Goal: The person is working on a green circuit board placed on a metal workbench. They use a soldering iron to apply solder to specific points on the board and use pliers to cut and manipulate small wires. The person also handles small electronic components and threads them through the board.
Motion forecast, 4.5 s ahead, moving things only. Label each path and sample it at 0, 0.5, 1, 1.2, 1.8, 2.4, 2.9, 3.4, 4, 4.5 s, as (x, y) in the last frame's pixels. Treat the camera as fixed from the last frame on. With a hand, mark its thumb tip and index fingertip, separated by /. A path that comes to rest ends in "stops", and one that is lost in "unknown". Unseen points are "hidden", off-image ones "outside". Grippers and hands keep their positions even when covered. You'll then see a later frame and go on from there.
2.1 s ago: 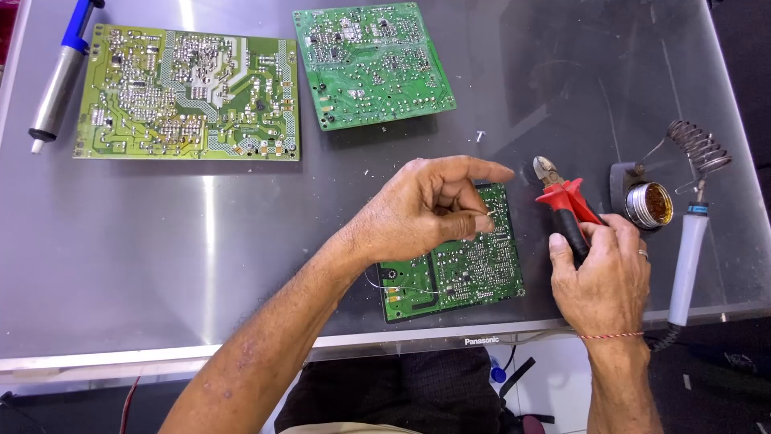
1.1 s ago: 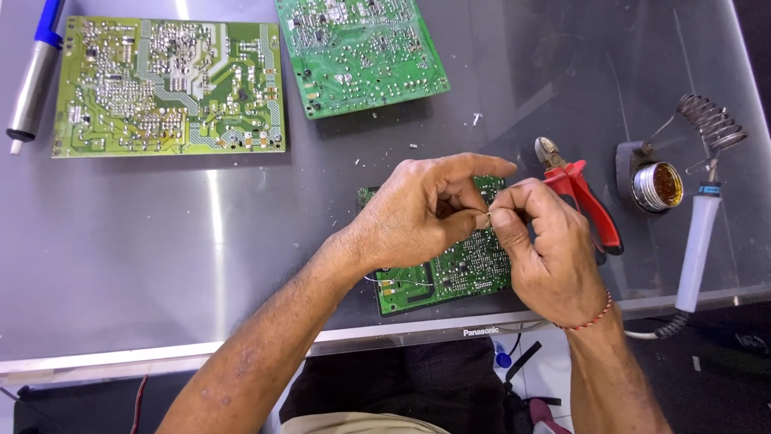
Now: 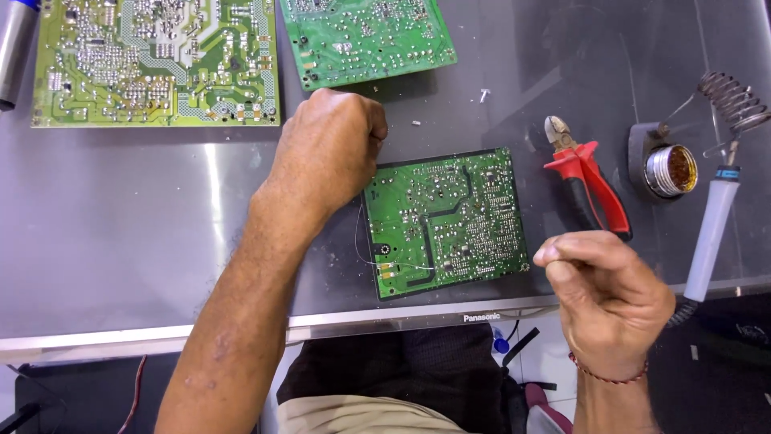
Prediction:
small component with thin wire leads: (535, 259) (508, 219) (504, 197) (508, 200) (505, 199) (504, 196) (505, 204) (510, 211) (503, 213) (506, 217)
left hand: (364, 143)/(381, 148) (353, 140)/(368, 138) (336, 151)/(358, 141) (362, 147)/(355, 145) (360, 131)/(347, 128) (498, 199)/(496, 212) (482, 213)/(483, 221) (496, 212)/(493, 225) (480, 215)/(480, 228) (481, 223)/(477, 234)
right hand: (550, 268)/(565, 251) (518, 219)/(526, 220) (511, 192)/(509, 196) (515, 196)/(514, 203) (515, 198)/(513, 201) (515, 196)/(516, 191) (511, 207)/(515, 213) (514, 212)/(519, 213) (515, 208)/(513, 214) (522, 213)/(517, 219)

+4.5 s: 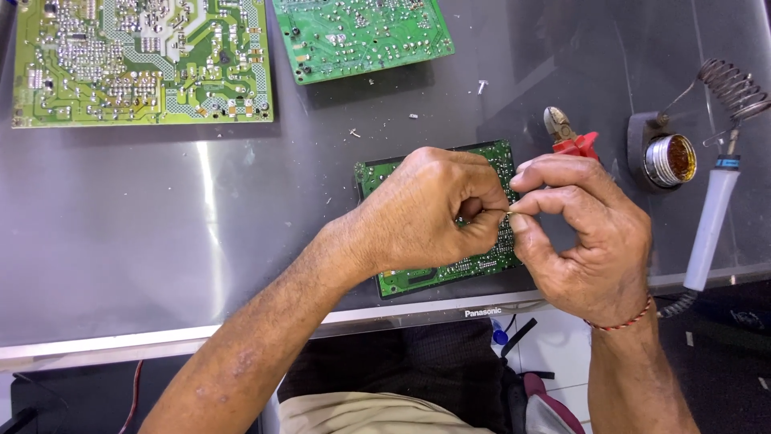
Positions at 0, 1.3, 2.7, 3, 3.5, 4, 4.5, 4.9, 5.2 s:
small component with thin wire leads: (506, 211) (506, 200) (511, 192) (514, 192) (520, 196) (526, 197) (522, 197) (490, 206) (485, 207)
left hand: (481, 217)/(477, 229) (480, 212)/(490, 216) (496, 197)/(495, 210) (501, 197)/(501, 210) (504, 198)/(514, 207) (513, 199)/(522, 200) (512, 199)/(527, 185) (449, 138)/(473, 120) (446, 146)/(468, 124)
right hand: (522, 206)/(518, 213) (572, 186)/(567, 198) (524, 187)/(524, 192) (529, 188)/(529, 194) (531, 200)/(530, 203) (534, 194)/(532, 205) (539, 204)/(532, 203) (500, 207)/(498, 210) (494, 201)/(493, 201)

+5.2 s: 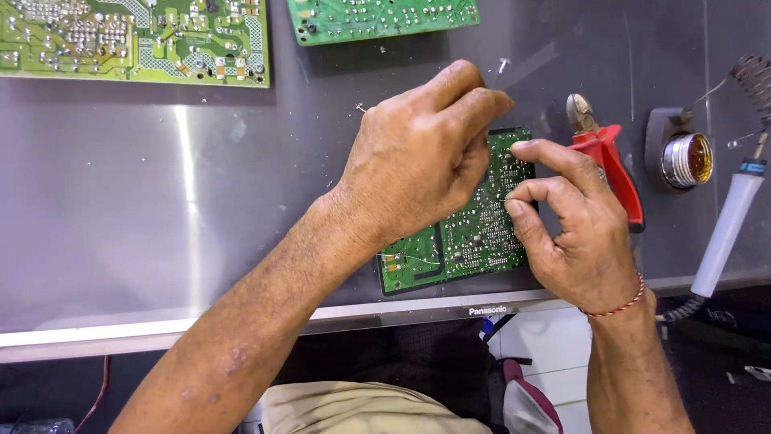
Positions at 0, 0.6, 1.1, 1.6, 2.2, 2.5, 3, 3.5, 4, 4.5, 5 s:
small component with thin wire leads: (505, 200) (496, 188) (497, 192) (497, 191) (498, 191) (498, 190) (500, 188) (498, 188) (497, 190) (504, 183) hidden
left hand: (471, 130)/(499, 105) (461, 133)/(485, 114) (466, 125)/(480, 123) (469, 124)/(481, 119) (470, 123)/(480, 119) (469, 123)/(481, 119) (463, 128)/(478, 124) (464, 130)/(483, 124) (467, 129)/(485, 121) (468, 135)/(481, 130) (516, 189)/(512, 111)
right hand: (517, 195)/(514, 194) (505, 181)/(507, 182) (507, 186)/(507, 185) (508, 186)/(510, 186) (507, 186)/(511, 188) (508, 188)/(511, 187) (508, 185)/(512, 185) (510, 183)/(511, 185) (513, 187)/(512, 184) (513, 176)/(511, 175) (568, 205)/(583, 189)

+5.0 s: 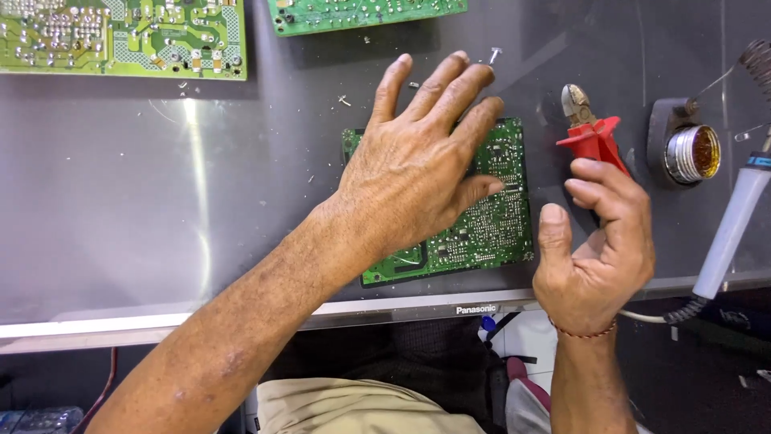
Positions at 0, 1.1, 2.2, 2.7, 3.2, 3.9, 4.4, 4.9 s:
soldering iron with grey-blue handle: (747, 190) (747, 190) (747, 190) (747, 190) (760, 196) outside outside outside
left hand: (502, 185)/(496, 103) (457, 152)/(481, 112) (452, 33)/(398, 55) (440, 77)/(431, 55) (385, 69)/(410, 72) (389, 81)/(400, 74) (384, 82)/(393, 65) (226, 116)/(268, 113)
right hand: (554, 203)/(570, 186) (536, 204)/(544, 190) (683, 313)/(684, 310) (688, 321)/(657, 265) outside/(737, 236) outside outside (744, 314)/(725, 292)

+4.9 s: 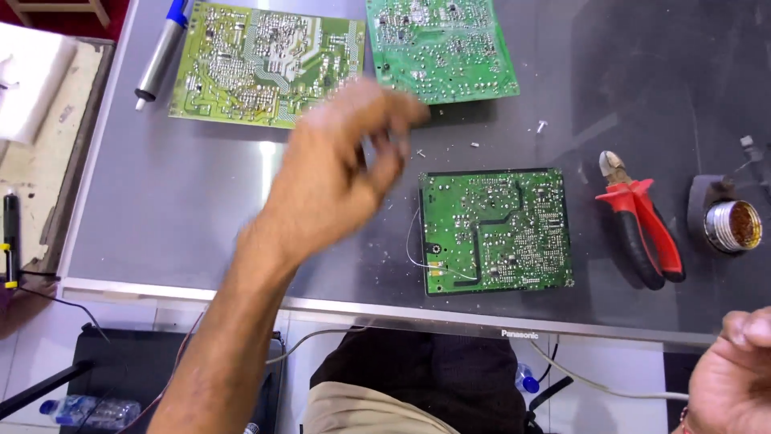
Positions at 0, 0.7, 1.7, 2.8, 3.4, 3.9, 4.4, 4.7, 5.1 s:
soldering iron with grey-blue handle: outside (728, 288) (691, 283) (691, 307) (677, 299) (702, 309) (718, 311) (695, 302) (702, 310)
thin silver solder wire: (413, 262) hidden (530, 160) (541, 229) (539, 226) hidden hidden hidden (552, 194)
left hand: (376, 146)/(404, 144) (471, 292)/(467, 267) (511, 156)/(548, 111) (521, 216)/(521, 208) (518, 208)/(514, 210) (518, 200)/(510, 219) (504, 199)/(543, 191) (497, 195)/(545, 193) (546, 197)/(548, 199)
right hand: outside outside (763, 311)/(734, 290) (769, 329)/(735, 317) (759, 332)/(738, 313) outside/(751, 326) outside/(721, 339) outside/(751, 316) outside/(743, 332)

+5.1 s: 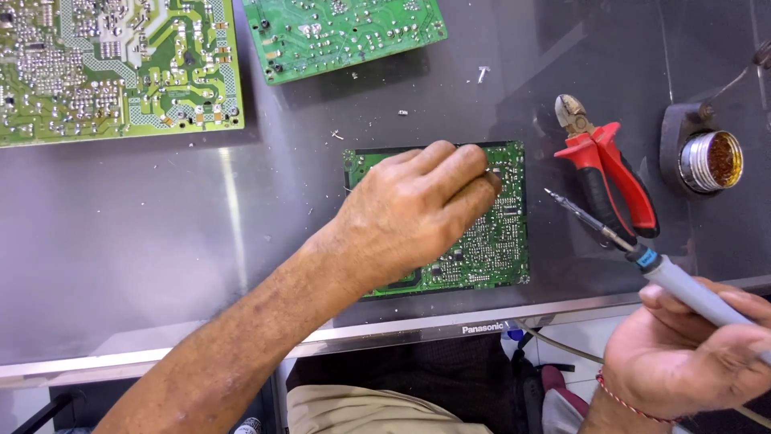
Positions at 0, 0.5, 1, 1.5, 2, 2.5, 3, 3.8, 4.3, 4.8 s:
soldering iron with grey-blue handle: (672, 278) (666, 277) (660, 277) (659, 276) (661, 277) (670, 285) (650, 289) (656, 297) (636, 302) (630, 278)
thin silver solder wire: (492, 171) (491, 172) (492, 173) (489, 176) (473, 160) (456, 142) (436, 122) (455, 154) (475, 170) (487, 198)
left hand: (483, 180)/(483, 185) (488, 169)/(482, 186) (477, 172)/(480, 186) (474, 170)/(472, 190) (467, 171)/(467, 196) (474, 175)/(472, 186) (430, 108)/(419, 104) (442, 150)/(422, 149) (469, 165)/(445, 169) (481, 195)/(457, 187)
right hand: (761, 333)/(717, 296) (750, 326)/(712, 294) (740, 323)/(711, 292) (738, 322)/(710, 292) (740, 322)/(711, 293) (743, 337)/(714, 298) (737, 346)/(711, 306) (732, 340)/(709, 311) (697, 286)/(673, 321) (711, 312)/(690, 293)

